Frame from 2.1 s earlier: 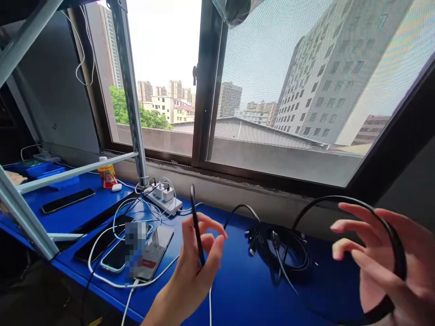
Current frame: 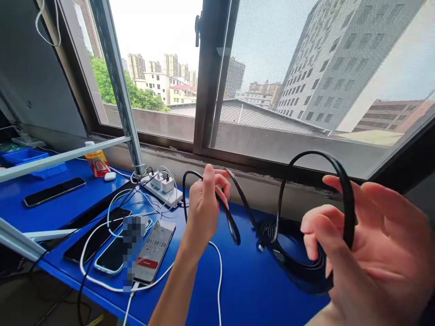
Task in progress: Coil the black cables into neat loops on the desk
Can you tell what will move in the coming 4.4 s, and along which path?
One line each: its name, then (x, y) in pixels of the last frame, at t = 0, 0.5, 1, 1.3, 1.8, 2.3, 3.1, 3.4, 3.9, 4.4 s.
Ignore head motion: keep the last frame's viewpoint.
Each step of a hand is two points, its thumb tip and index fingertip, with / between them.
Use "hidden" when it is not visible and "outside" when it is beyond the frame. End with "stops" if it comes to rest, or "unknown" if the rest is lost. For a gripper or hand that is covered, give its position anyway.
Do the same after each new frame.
black cable: (282, 213) (247, 199) (247, 199) (269, 204) (257, 199) (245, 194) (253, 207) (261, 207) (275, 192) (275, 180)
left hand: (211, 164)/(227, 197) (233, 168)/(259, 198) (246, 169)/(253, 195) (246, 181)/(234, 164) (235, 164)/(225, 191) (218, 167)/(211, 194) (231, 175)/(220, 209) (249, 174)/(230, 198) (254, 186)/(248, 202) unknown
right hand: (313, 211)/(348, 184) (251, 205)/(259, 182) (260, 195)/(254, 180) (279, 188)/(282, 174) (264, 192)/(283, 176) (254, 184)/(252, 182) (266, 186)/(250, 190) (272, 189)/(264, 187) (300, 178)/(303, 182) (277, 187)/(284, 194)

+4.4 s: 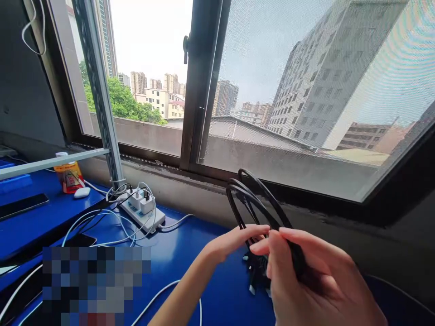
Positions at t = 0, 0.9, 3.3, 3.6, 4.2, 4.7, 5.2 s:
black cable: (262, 217) (253, 204) (219, 227) (229, 239) (266, 252) (268, 264) (244, 253)
right hand: (265, 228)/(274, 239) (272, 205)/(301, 195) unknown

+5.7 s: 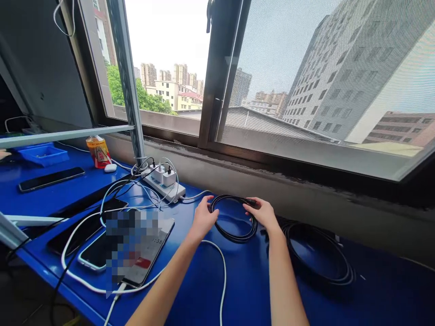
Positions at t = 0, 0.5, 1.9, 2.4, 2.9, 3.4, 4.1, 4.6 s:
left hand: (217, 211)/(214, 198) (211, 199)/(214, 193) (222, 206)/(239, 207) (221, 208)/(239, 209) (225, 216)/(238, 214) (226, 222)/(233, 222) (226, 230)/(228, 231) (230, 246)/(242, 246)
right hand: (241, 201)/(243, 200) (248, 196)/(248, 199) (264, 189)/(257, 193) (270, 222)/(267, 218) (280, 225)/(275, 215) (284, 227)/(276, 214) (271, 229)/(260, 210) (275, 231)/(262, 211)

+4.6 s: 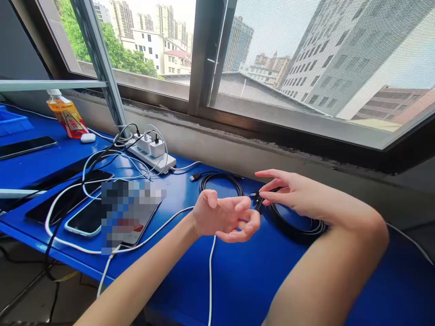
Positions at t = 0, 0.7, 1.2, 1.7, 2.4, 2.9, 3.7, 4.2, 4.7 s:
left hand: (219, 209)/(231, 209) (259, 245)/(239, 248) (252, 242)/(238, 243) (251, 228)/(229, 230) (251, 232)/(224, 234) (245, 236)/(222, 238) (228, 232)/(223, 232) (230, 224)/(221, 216) (239, 227)/(229, 219)
right hand: (262, 195)/(252, 178) (265, 188)/(257, 176) (268, 188)/(262, 178) (268, 189)/(260, 178) (266, 187)/(259, 177) (266, 187)/(259, 177) (272, 192)/(266, 178) (286, 194)/(277, 185) (285, 195)/(273, 181)

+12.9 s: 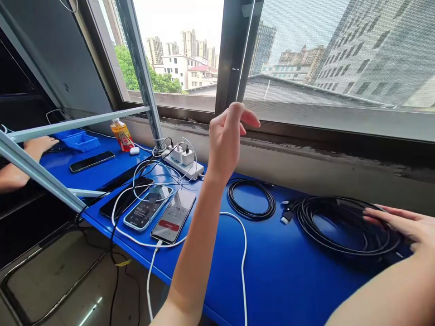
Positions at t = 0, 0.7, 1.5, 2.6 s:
black cable: (345, 225) (360, 158) (280, 163) (299, 145)
left hand: (234, 106)/(255, 127) (323, 117)/(323, 154) (283, 107)/(293, 120) (265, 105)/(280, 114)
right hand: (357, 203)/(373, 205) (392, 109)/(365, 112) (386, 113)/(355, 146) unknown

